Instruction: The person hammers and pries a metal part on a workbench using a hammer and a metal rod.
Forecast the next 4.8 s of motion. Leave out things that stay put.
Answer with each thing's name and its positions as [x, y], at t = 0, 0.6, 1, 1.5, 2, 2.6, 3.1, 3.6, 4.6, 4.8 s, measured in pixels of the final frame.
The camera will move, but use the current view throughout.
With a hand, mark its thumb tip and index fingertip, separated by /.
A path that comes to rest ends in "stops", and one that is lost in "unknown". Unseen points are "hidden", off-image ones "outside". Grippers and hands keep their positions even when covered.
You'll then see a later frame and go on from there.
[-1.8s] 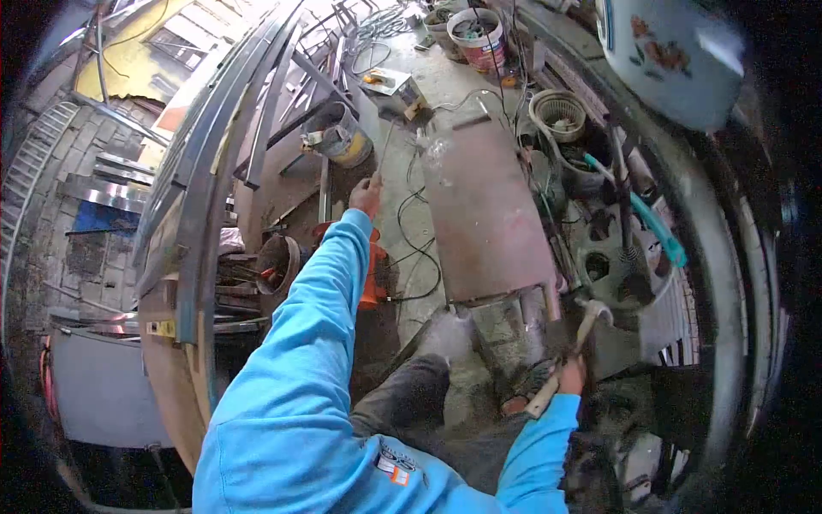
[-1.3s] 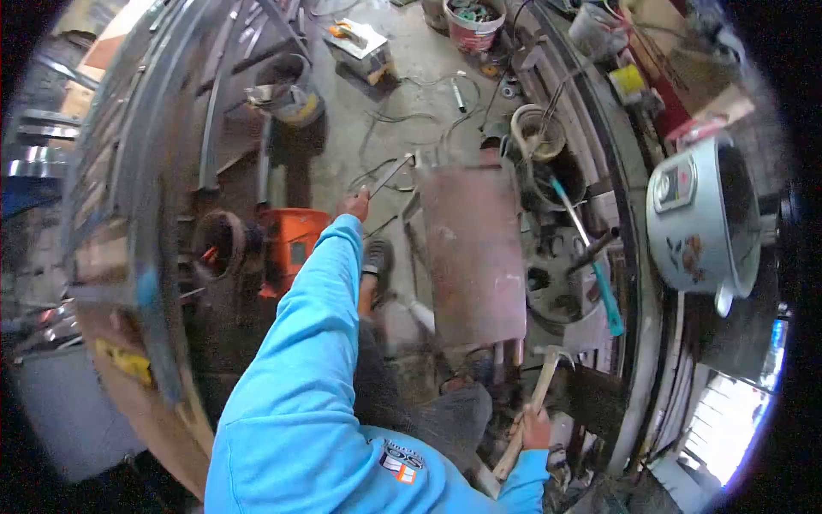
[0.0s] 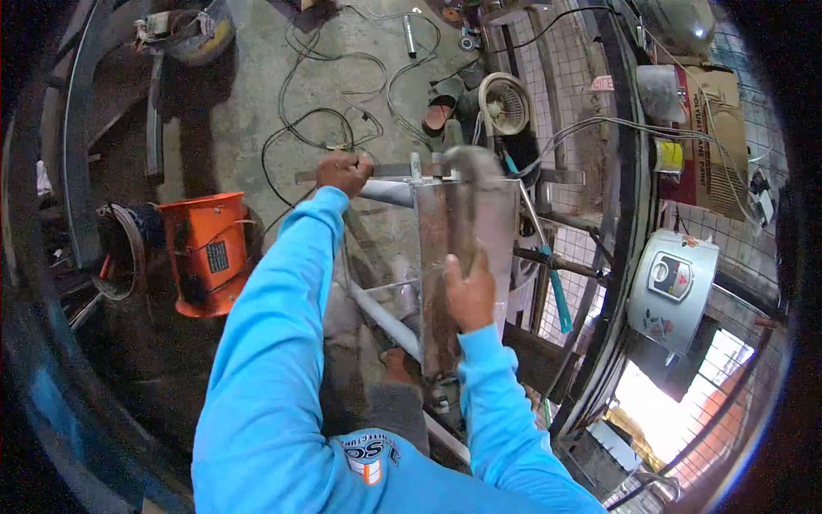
wooden-handled claw hammer: [465, 231] [456, 257] [663, 327] [675, 301] [545, 245] [494, 364] [495, 398] [577, 365] [478, 377] [482, 374]
flat metal bar with curled end: [379, 171] [375, 175] [374, 176] [374, 177] [372, 178] [392, 104] [446, 344] [439, 327] [491, 384] [522, 367]
left hand: [367, 161]/[359, 168] [362, 164]/[356, 168] [363, 163]/[355, 169] [360, 165]/[355, 170] [360, 165]/[351, 171] [376, 113]/[378, 148] [438, 348]/[446, 367] [437, 344]/[430, 354] [521, 356]/[514, 351] [537, 364]/[534, 328]
right hand: [456, 260]/[475, 247] [451, 266]/[471, 258] [604, 278]/[605, 263] [623, 266]/[613, 256] [516, 249]/[513, 251] [483, 383]/[487, 374] [488, 410]/[484, 399] [552, 379]/[565, 370] [474, 399]/[483, 381] [473, 400]/[481, 383]

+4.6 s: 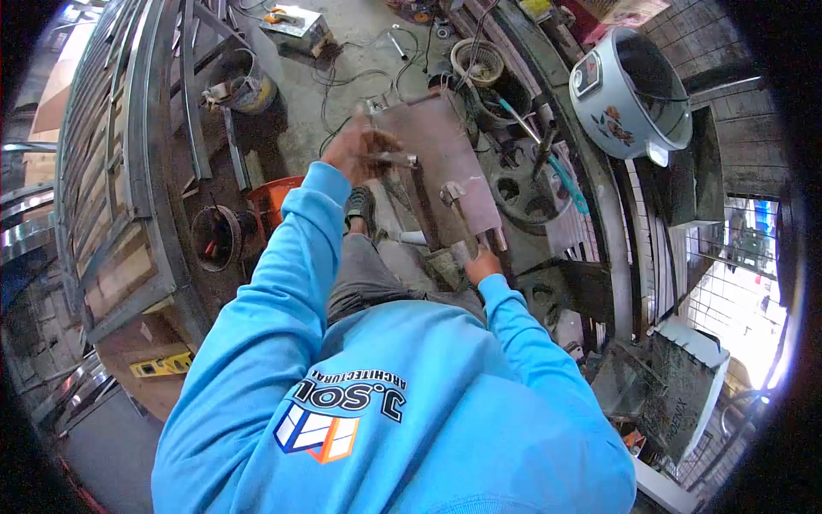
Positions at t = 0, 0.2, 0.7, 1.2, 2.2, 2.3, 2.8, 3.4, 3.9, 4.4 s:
wooden-handled claw hammer: [467, 235] [469, 231] [452, 200] [426, 142] [431, 158] [437, 174] [456, 217] [454, 166] [435, 161] [446, 178]
flat metal bar with curled end: [383, 155] [377, 127] [370, 86] [351, 79] [360, 89] [357, 102] [352, 147] [394, 172] [406, 175] [401, 179]
left hand: [364, 116]/[392, 135] [338, 97]/[371, 104] [368, 52]/[369, 58] [349, 56]/[354, 64] [355, 58]/[361, 72] [336, 73]/[337, 77] [298, 168]/[313, 167] [391, 199]/[386, 208] [400, 205]/[398, 212] [400, 206]/[399, 214]
right hand: [467, 255]/[479, 245] [466, 256]/[478, 247] [449, 227]/[465, 211] [419, 164]/[435, 152] [425, 178]/[439, 169] [428, 200]/[443, 193] [452, 241]/[468, 239] [441, 177]/[458, 177] [419, 168]/[439, 163] [437, 196]/[450, 189]

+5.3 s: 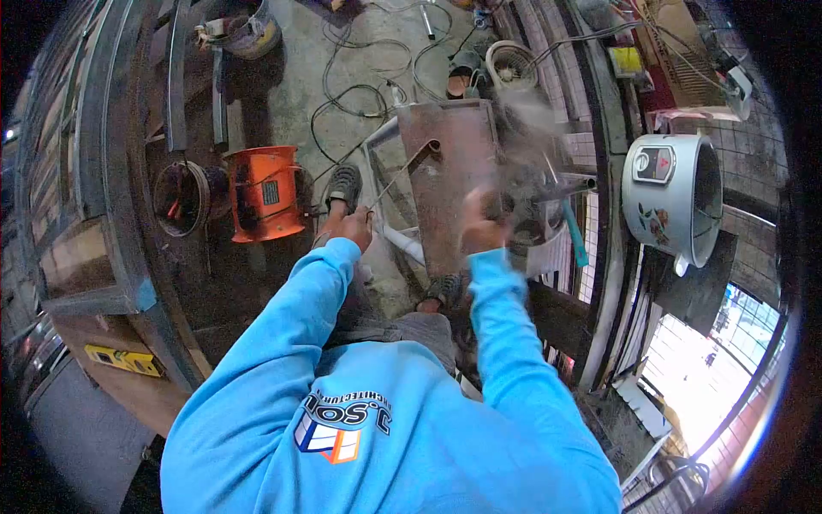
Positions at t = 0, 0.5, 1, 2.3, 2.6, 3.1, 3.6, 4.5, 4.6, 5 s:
wooden-handled claw hammer: [503, 173] [510, 175] [472, 231] [618, 208] [515, 180] [484, 226] [488, 274] stops
flat metal bar with curled end: [396, 177] [394, 179] [391, 179] [400, 186] [397, 193] [395, 195] [468, 322] [599, 374] stops
left hand: [370, 217]/[363, 214] [367, 220]/[361, 216] [364, 211]/[356, 213] [382, 214]/[380, 230] [381, 218]/[378, 237] [381, 220]/[374, 236] [451, 338]/[431, 347] [543, 408]/[529, 385] stops
right hand: [470, 197]/[486, 185] [466, 205]/[485, 202] [460, 266]/[473, 260] [527, 185]/[531, 154] [476, 209]/[488, 209] [467, 241]/[469, 252] [520, 335]/[499, 288] [599, 417]/[603, 381] [599, 411]/[603, 372] [603, 415]/[605, 379]

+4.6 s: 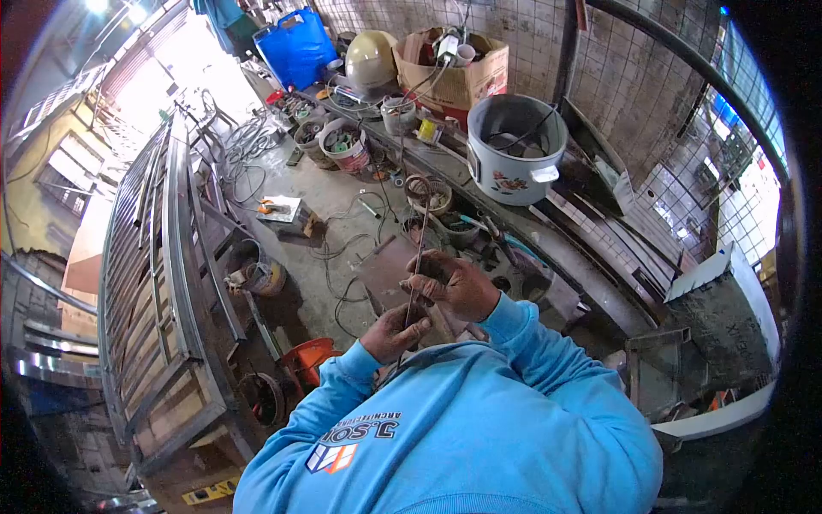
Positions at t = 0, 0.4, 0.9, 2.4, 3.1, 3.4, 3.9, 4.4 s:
flat metal bar with curled end: [417, 270] [427, 270] [426, 273] [438, 269] [402, 290] [390, 271] [395, 280] [339, 276]
left hand: [428, 322]/[428, 324] [439, 326]/[433, 325] [435, 333]/[432, 328] [437, 339]/[433, 328] [391, 296]/[395, 288] [392, 253]/[397, 255] [399, 293]/[397, 298] [336, 285]/[337, 292]
right hand: [418, 283]/[414, 269] [428, 284]/[423, 271] [425, 289]/[422, 273] [432, 290]/[430, 282] [402, 277]/[411, 297] [396, 320]/[386, 311] [405, 327]/[401, 324] [437, 335]/[456, 322]

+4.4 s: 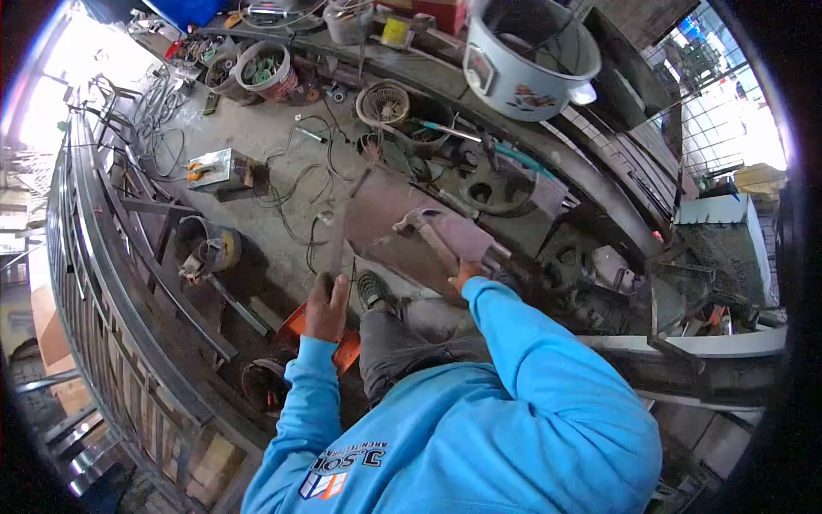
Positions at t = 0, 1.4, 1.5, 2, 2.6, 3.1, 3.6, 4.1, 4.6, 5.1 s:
wooden-handled claw hammer: [443, 249] [550, 344] [536, 352] [558, 400] [562, 272] [550, 288] [546, 290] [541, 286] [578, 343] [602, 336]
flat metal bar with curled end: [335, 261] hidden hidden hidden [496, 289] [484, 248] [485, 253] [485, 260] stops
left hand: [338, 278]/[338, 281] [442, 410]/[428, 398] [442, 409]/[432, 399] [435, 442]/[435, 435] [490, 304]/[481, 295] [488, 267]/[480, 256] [484, 268]/[475, 262] [484, 274]/[478, 268] stops
right hand: [452, 279]/[466, 257] [553, 376]/[564, 360] [547, 377]/[559, 361] [560, 434]/[565, 418] [553, 294]/[552, 275] [542, 301]/[543, 291] [532, 306]/[536, 298] [523, 297]/[528, 286] [548, 371]/[552, 345] [570, 346]/[575, 333]

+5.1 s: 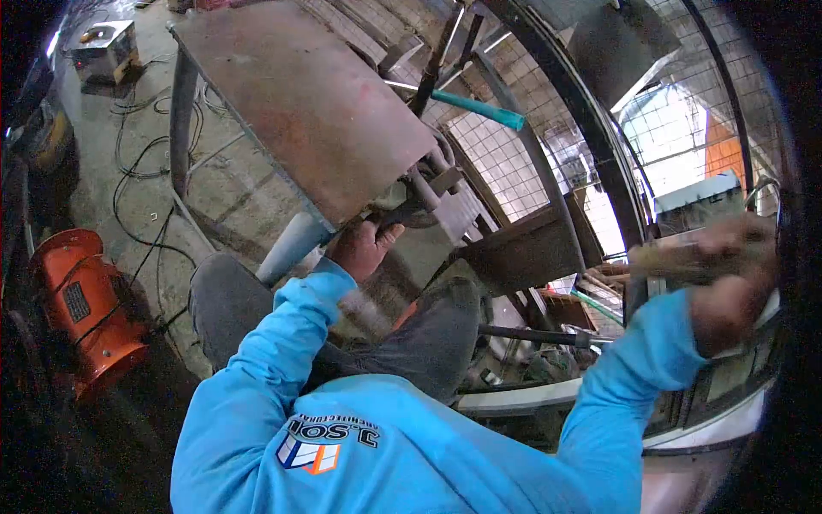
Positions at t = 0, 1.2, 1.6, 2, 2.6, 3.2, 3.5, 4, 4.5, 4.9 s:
wooden-handled claw hammer: [726, 257] [580, 228] [618, 216] [586, 210] [672, 191] [585, 214] [546, 238] [618, 265] [733, 256] [728, 279]
left hand: [403, 229]/[384, 234] [399, 223]/[383, 217] [402, 232]/[384, 222] [395, 228]/[380, 229] [385, 236]/[370, 234] [394, 229]/[378, 219] [396, 231]/[376, 215] [404, 234]/[383, 231] [399, 233]/[381, 226] [397, 233]/[376, 228]
right hand: [739, 243]/[721, 228] [572, 221]/[563, 232] [609, 217]/[599, 220] [571, 211]/[575, 213] [652, 159]/[637, 184] [565, 208]/[572, 206] [532, 237]/[542, 228] [605, 285]/[599, 271] [761, 260]/[739, 249] [759, 241]/[734, 233]

